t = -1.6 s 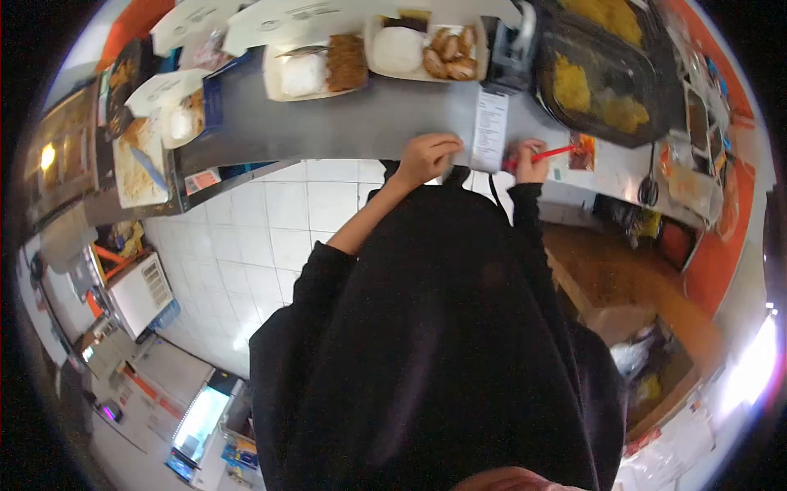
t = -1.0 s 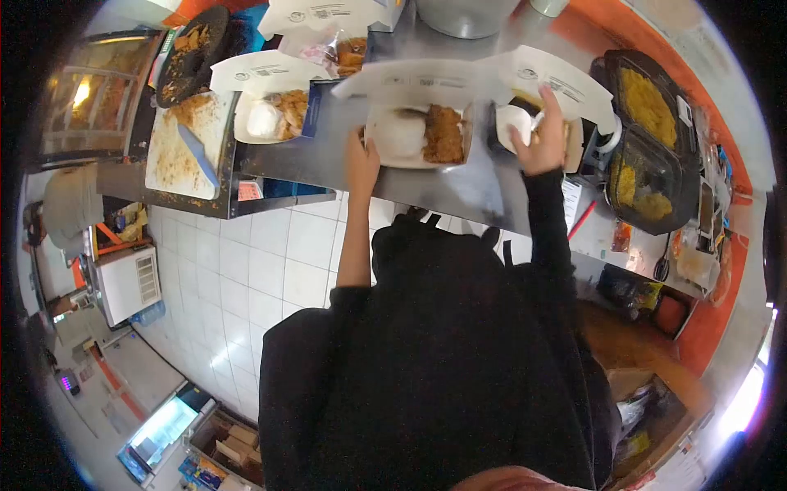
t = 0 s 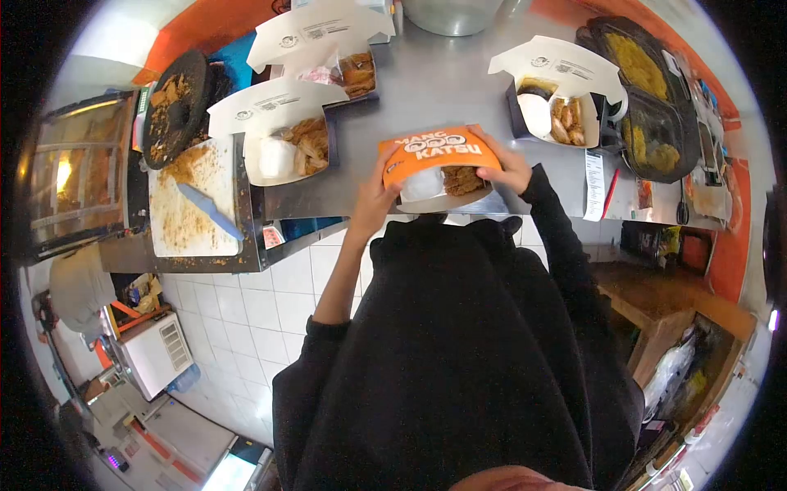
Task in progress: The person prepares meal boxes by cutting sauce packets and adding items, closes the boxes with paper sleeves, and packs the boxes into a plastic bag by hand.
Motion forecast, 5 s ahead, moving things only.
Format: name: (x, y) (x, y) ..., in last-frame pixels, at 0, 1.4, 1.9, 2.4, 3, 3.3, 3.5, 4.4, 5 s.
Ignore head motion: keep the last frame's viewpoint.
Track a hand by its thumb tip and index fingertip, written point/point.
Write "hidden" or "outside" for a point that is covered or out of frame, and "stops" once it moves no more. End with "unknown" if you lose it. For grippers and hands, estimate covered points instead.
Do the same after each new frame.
orange meal box with rice and breaded cutlet: (439, 166) (451, 128) (446, 129) (444, 126) (423, 121) stops
orange meal box with rice and glazed pieces: (555, 108) (555, 108) (555, 108) (555, 108) (554, 108) (560, 170) (561, 180) (560, 185) (548, 151)
left hand: (409, 183)/(395, 146) (449, 164)/(460, 155) (448, 165)/(457, 155) (458, 159)/(457, 141) (514, 120)/(505, 96) (506, 154)/(498, 126) (516, 154)/(504, 124) (536, 187)/(544, 145) (514, 164)/(528, 148)
right hand: (477, 172)/(473, 129) (618, 160)/(612, 158) (520, 166)/(515, 160) (475, 162)/(484, 131) (603, 203)/(621, 190) (610, 181)/(647, 164) (591, 198)/(594, 179) (568, 222)/(584, 187) (561, 186)/(566, 158)

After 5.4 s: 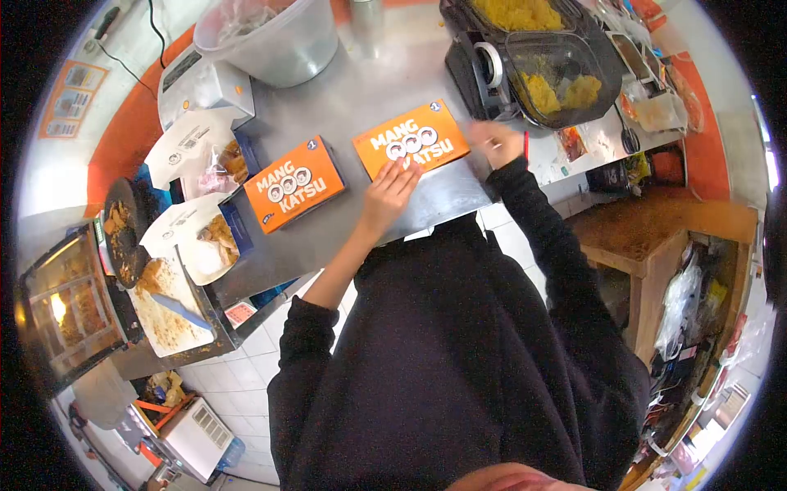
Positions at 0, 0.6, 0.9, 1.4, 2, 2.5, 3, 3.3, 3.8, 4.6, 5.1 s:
orange meal box with rice and breaded cutlet: (294, 184) (294, 184) (294, 184) (294, 184) (315, 164) (357, 121) stops
orange meal box with rice and glazed pieces: (411, 141) (414, 132) (410, 135) (410, 133) (385, 94) (410, 80) (413, 91) stops
orange meal box with rice and sliced chicken: (203, 245) (203, 245) (203, 245) (203, 245) (203, 245) (203, 245) (231, 242) (294, 243) (313, 235) (316, 233) (303, 214)
left hand: (410, 184)/(417, 170) (423, 172)/(426, 162) (419, 171)/(424, 161) (421, 171)/(423, 158) (295, 182)/(268, 177) (255, 228)/(232, 224) (271, 250)/(267, 245) (290, 260)/(274, 258) unknown
right hand: (471, 142)/(471, 125) (503, 121)/(508, 121) (489, 147)/(487, 146) (438, 160)/(446, 130) (371, 119)/(401, 70) (403, 105)/(414, 67) (301, 203)/(281, 162) (322, 210)/(309, 195) (339, 227)/(322, 210) (355, 239)/(325, 227) (414, 139)/(415, 130)

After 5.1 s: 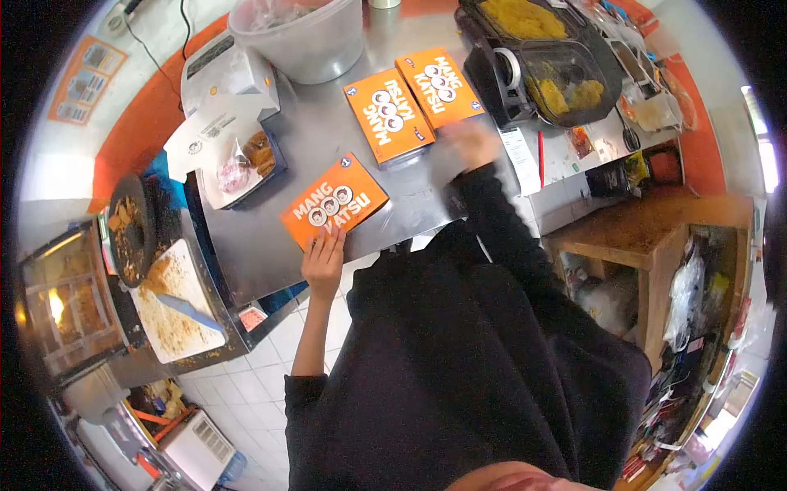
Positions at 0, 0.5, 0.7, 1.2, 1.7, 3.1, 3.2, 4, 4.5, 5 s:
orange meal box with rice and sliced chicken: (334, 204) (335, 200) (334, 200) (331, 200) (320, 207) (448, 71) stops
orange meal box with wrapped rice and chicken: (234, 160) (234, 160) (234, 160) (234, 160) (234, 160) (318, 222) (322, 229) (314, 225) (313, 218) (312, 210)
left hand: (339, 246)/(340, 232) (347, 232)/(347, 224) (346, 235)/(346, 225) (343, 236)/(341, 225) (236, 217)/(227, 212) (280, 260)/(269, 243) (272, 262)/(267, 243) (295, 273)/(293, 253) (309, 265)/(303, 248) (328, 240)/(324, 242)
right hand: (449, 130)/(449, 123) (530, 123)/(527, 121) (536, 123)/(548, 126) (353, 223)/(353, 198) (346, 227)/(289, 197) (332, 205)/(315, 196) (328, 199)/(311, 188) (346, 231)/(315, 220) (346, 226)/(322, 210) (522, 93)/(521, 97)

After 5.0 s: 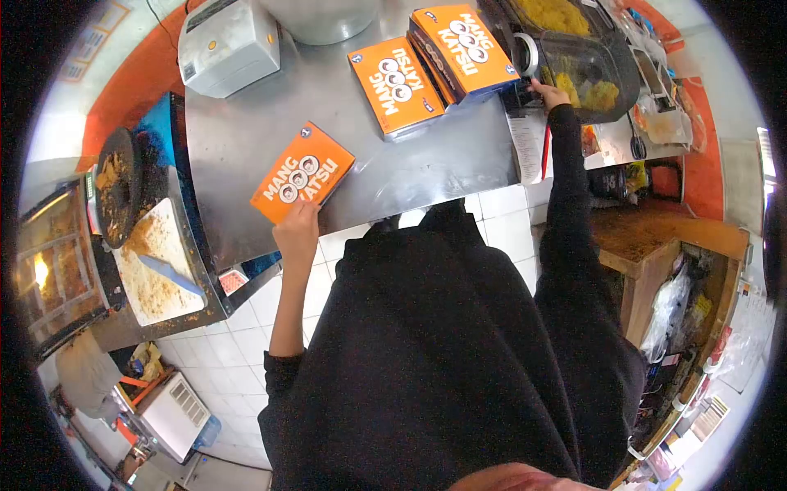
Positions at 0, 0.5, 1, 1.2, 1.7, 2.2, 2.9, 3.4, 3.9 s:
orange meal box with wrapped rice and chicken: (303, 174) (302, 177) (305, 177) (306, 169) (314, 108) (404, 64) (401, 67) (401, 67) (402, 77)
white paper receipt: (528, 149) (528, 149) (528, 149) (528, 149) (528, 149) (528, 149) (548, 124) (392, 68) (395, 77)
left hand: (317, 207)/(313, 209) (315, 207)/(312, 206) (312, 214)/(309, 205) (316, 210)/(303, 189) (325, 128)/(270, 94) (442, 88)/(403, 65) (551, 121)/(538, 90) (402, 82)/(374, 40) (360, 82)/(366, 83)
right hand: (536, 82)/(534, 86) (531, 123)/(533, 126) (321, 201)/(316, 166) (336, 200)/(316, 176) (526, 143)/(538, 129) (553, 97)/(545, 98) (599, 99)/(593, 94) (387, 41)/(377, 8) (468, 30)/(468, 32)

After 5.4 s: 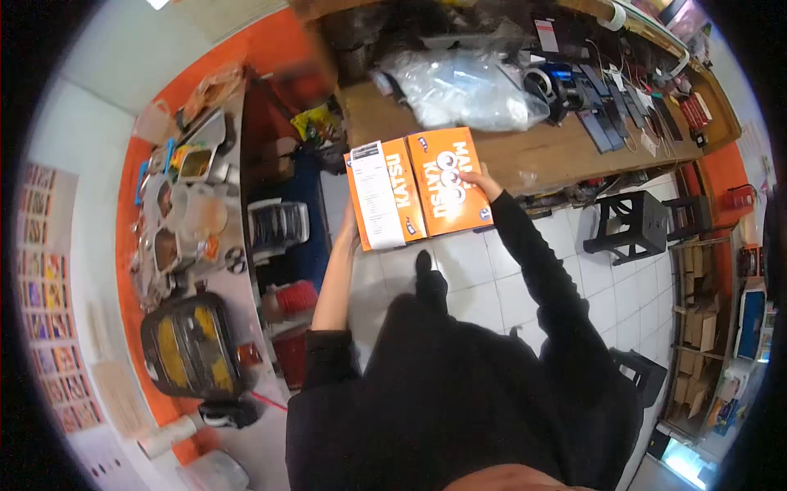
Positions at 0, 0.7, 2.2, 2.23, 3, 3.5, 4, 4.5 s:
orange meal box with rice and sliced chicken: (450, 180) (426, 178) stops
clear plastic bag: hidden hidden (480, 104) (480, 104) (660, 77) (696, 157) (716, 165) (711, 174)
left hand: (356, 185)/(377, 186) (324, 119)/(332, 122) (475, 112)/(461, 86) (477, 114)/(463, 87) (539, 92)/(542, 101) (672, 137)/(670, 141) (708, 143)/(705, 144) (700, 147)/(698, 157)
right hand: (457, 177)/(460, 169) (505, 115)/(500, 120) (450, 139)/(446, 139) (450, 135)/(446, 135) (663, 83)/(666, 81) (713, 155)/(710, 151) (729, 168)/(724, 167) (733, 186)/(727, 185)

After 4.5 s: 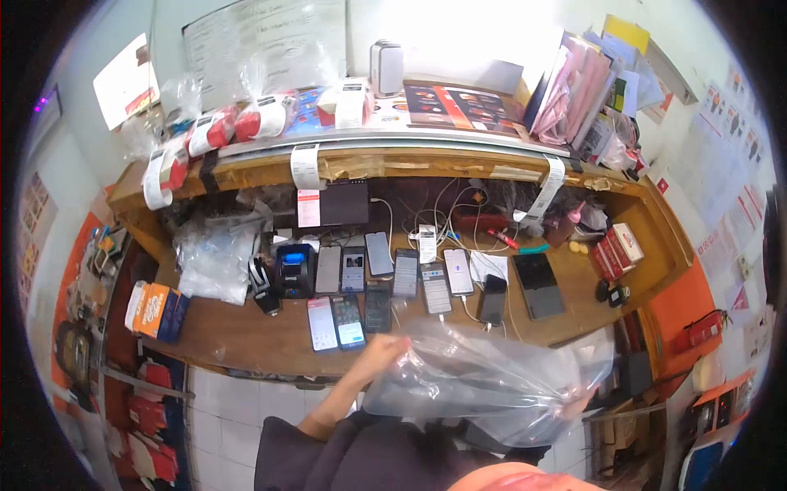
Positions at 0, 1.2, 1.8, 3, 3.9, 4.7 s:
clear plastic bag: (486, 381) (484, 362) (470, 344) (321, 355) (220, 362) (157, 324)
left hand: (408, 339)/(410, 356) (427, 303)/(429, 323) (436, 326)/(437, 328) (205, 343)/(199, 345) (144, 355)/(141, 349) (152, 339)/(152, 328)
right hand: (599, 381)/(578, 383) (573, 371)/(562, 369) (558, 346)/(566, 346) (489, 356)/(515, 363) (287, 358)/(290, 350) (163, 316)/(140, 317)

